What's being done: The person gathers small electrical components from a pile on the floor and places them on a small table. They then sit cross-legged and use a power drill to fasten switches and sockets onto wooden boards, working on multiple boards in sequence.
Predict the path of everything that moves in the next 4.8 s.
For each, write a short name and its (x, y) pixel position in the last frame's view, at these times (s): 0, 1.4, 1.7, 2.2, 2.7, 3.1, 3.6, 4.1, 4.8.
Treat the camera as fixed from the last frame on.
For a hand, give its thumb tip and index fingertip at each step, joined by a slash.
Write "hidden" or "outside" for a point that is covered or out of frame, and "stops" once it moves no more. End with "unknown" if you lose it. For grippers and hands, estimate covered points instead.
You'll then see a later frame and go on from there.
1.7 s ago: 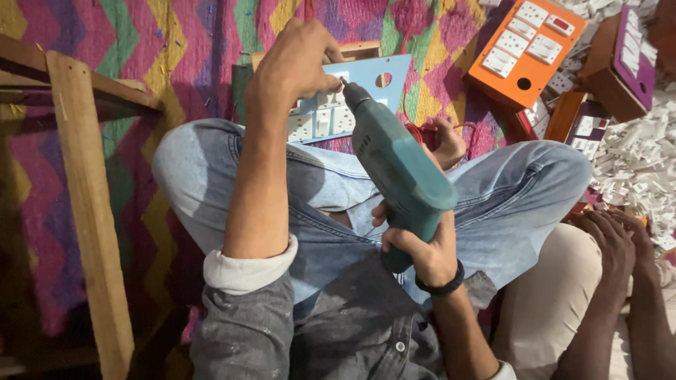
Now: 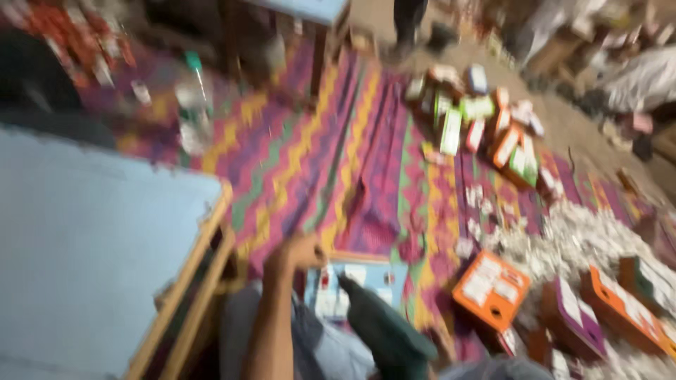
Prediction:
light blue switchboard panel: (355, 290) (360, 295) (371, 263) (373, 265) (374, 267) (371, 268) stops
teal power drill: hidden (434, 342) (454, 349) (433, 337) (422, 330) (422, 332) (414, 341) (417, 341) (410, 338)
left hand: (321, 269)/(321, 264) (331, 275)/(333, 264) (387, 234)/(387, 229) (392, 240)/(389, 236) (394, 241)/(390, 236) (374, 230)/(377, 240) (360, 239)/(368, 242) (370, 242)/(377, 249) (374, 245)/(381, 249)

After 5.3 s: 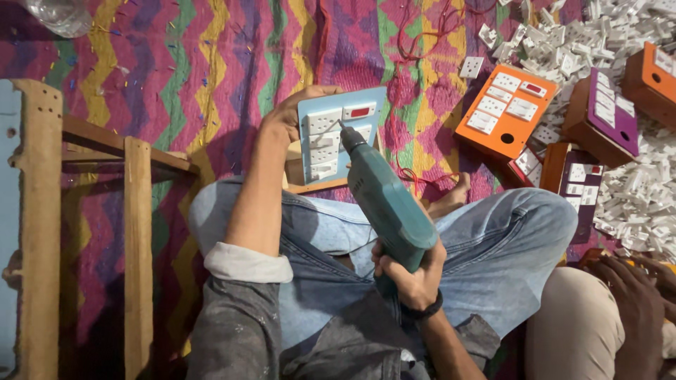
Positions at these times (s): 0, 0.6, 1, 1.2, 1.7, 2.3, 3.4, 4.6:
light blue switchboard panel: (339, 135) (333, 129) (334, 131) (338, 131) (337, 125) (328, 125) (326, 133) (330, 119)
teal power drill: (389, 206) (368, 202) (363, 206) (355, 208) (359, 213) (351, 210) (378, 200) (390, 187)
left hand: (338, 96)/(345, 100) (286, 91)/(276, 124) (289, 96)/(291, 125) (288, 99)/(288, 123) (297, 137)/(299, 131) (300, 138)/(296, 133) (317, 137)/(315, 119) (320, 139)/(320, 119)
right hand: (387, 258)/(393, 222) (369, 265)/(384, 203) (362, 266)/(387, 200) (364, 271)/(383, 207) (364, 271)/(381, 209) (360, 272)/(372, 209) (375, 256)/(385, 215) (384, 240)/(390, 217)

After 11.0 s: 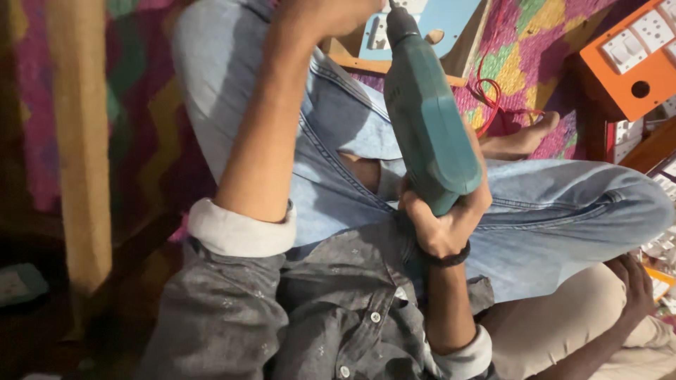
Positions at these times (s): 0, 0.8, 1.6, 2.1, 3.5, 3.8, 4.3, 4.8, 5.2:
teal power drill: (431, 121) (433, 118) (421, 116) (440, 121) (470, 128) (485, 127) (479, 143) (476, 142) (461, 134)
right hand: (412, 190)/(454, 125) (412, 185)/(431, 155) (406, 184)/(445, 122) (425, 189)/(442, 150) (448, 193)/(462, 155) (468, 183)/(466, 153) (464, 205)/(469, 167) (455, 206)/(466, 168) (440, 191)/(462, 156)

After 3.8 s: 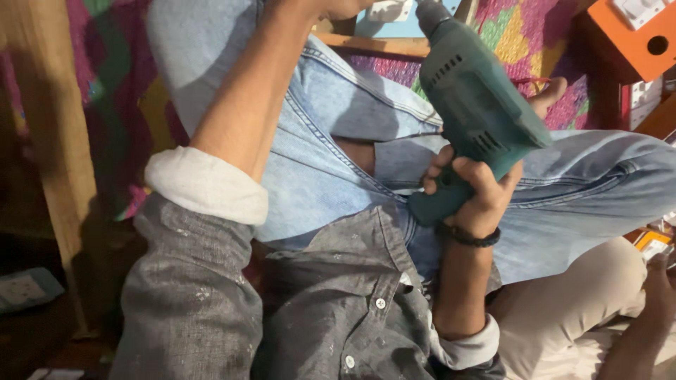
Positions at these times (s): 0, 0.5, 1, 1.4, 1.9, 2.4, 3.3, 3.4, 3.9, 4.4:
light blue switchboard panel: (396, 15) (405, 18) (412, 21) (407, 25) (405, 26) (412, 24) (421, 11) (424, 8) outside outside
teal power drill: (481, 100) (475, 118) (473, 117) (456, 109) (453, 118) (441, 108) (416, 102) (421, 106) (636, 12) outside
right hand: (465, 161)/(462, 130) (462, 185)/(467, 144) (453, 186)/(464, 146) (436, 171)/(458, 133) (434, 190)/(458, 139) (425, 178)/(449, 127) (406, 172)/(447, 93) (413, 172)/(450, 93) (582, 93)/(668, 9) (558, 21)/outside

